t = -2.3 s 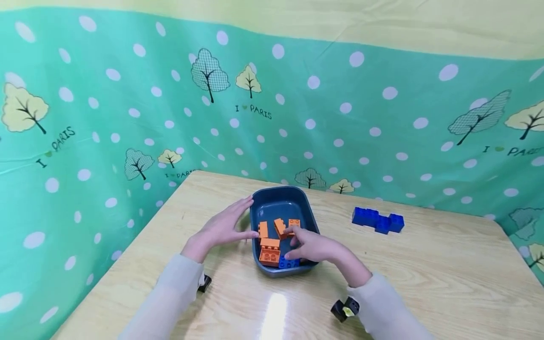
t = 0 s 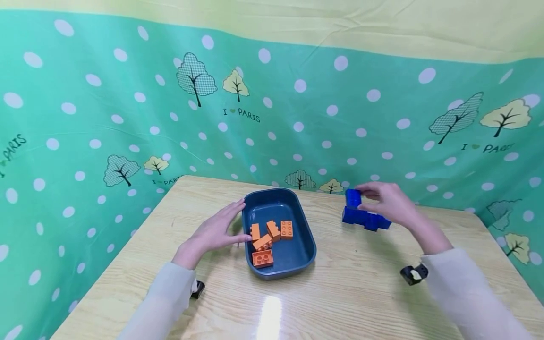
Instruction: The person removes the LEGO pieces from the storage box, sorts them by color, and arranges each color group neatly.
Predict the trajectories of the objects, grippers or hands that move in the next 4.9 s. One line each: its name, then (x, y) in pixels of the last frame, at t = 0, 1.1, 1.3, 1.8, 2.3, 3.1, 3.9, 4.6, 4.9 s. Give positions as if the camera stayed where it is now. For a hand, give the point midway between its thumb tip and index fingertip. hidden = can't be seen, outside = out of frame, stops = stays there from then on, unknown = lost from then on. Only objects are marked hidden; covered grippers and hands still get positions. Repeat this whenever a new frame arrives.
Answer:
blue LEGO brick: (353, 198) (400, 226) (398, 225) stops
right hand: (356, 199) (404, 228) (402, 226) (396, 225) (390, 204) (286, 228) (253, 260) (257, 249) (254, 254)

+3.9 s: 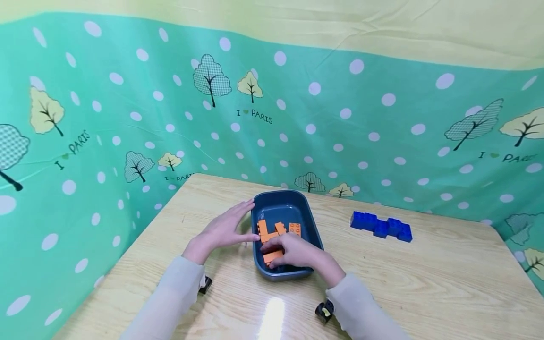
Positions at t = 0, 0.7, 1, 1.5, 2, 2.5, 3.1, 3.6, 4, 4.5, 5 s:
orange LEGO brick: (273, 257) (271, 254) (270, 256) (268, 255) (273, 243) (313, 218) (356, 241) stops
right hand: (260, 260) (265, 249) (262, 254) (265, 257) (272, 243) (313, 218) (357, 242) (358, 238) (337, 222) (289, 229) (287, 235)

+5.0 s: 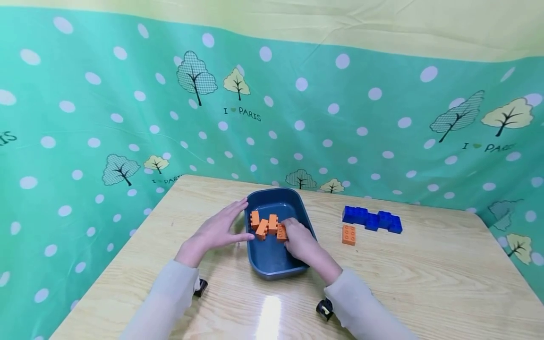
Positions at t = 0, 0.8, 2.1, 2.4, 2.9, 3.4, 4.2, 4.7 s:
orange LEGO brick: (282, 232) (275, 235) (364, 226) (364, 235) stops
right hand: (280, 233) (273, 235) (365, 227) (365, 234) (362, 235) (362, 230) (294, 220) (267, 227)

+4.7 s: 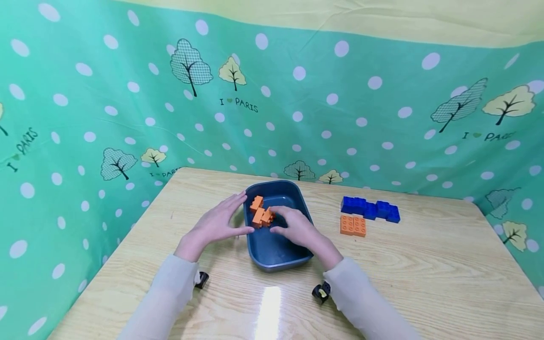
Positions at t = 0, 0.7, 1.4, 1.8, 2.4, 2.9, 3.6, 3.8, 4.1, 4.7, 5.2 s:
orange LEGO brick: (268, 217) (269, 218) (270, 221) (266, 228) (263, 233) (265, 236) (317, 211) (342, 210) (367, 217) (373, 229) (370, 231)
right hand: (266, 220) (265, 224) (271, 222) (271, 230) (260, 233) (261, 236) (317, 212) (342, 212) (368, 218) (373, 232) (371, 231)

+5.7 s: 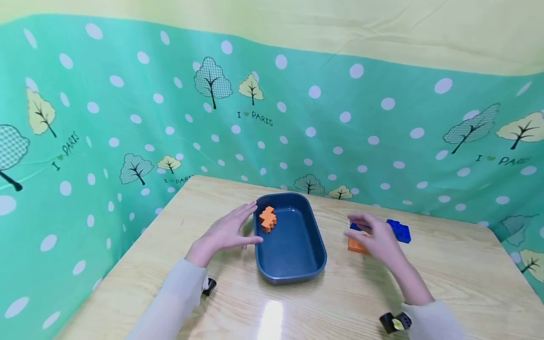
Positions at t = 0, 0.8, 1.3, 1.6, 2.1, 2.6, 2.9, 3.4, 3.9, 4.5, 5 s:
orange LEGO brick: (269, 223) (268, 222) (269, 225) (270, 236) (271, 246) (276, 244) (277, 247) (284, 228) (349, 225) (398, 253) (396, 252)
right hand: (345, 225) (266, 227) (265, 231) (266, 233) (268, 244) (270, 246) (271, 249) (281, 229) (349, 225) (399, 255) (396, 253)

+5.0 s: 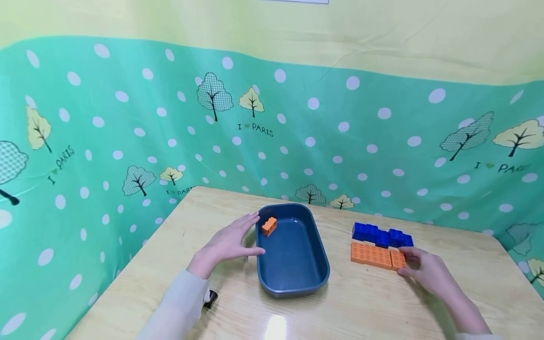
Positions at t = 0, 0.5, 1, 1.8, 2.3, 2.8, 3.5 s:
orange LEGO brick: (269, 226) (269, 226) (269, 226) (271, 231) (274, 238) (274, 240) (274, 231)
right hand: (398, 261) (393, 254) (319, 221) (266, 222) (272, 234) (273, 239) (273, 231)

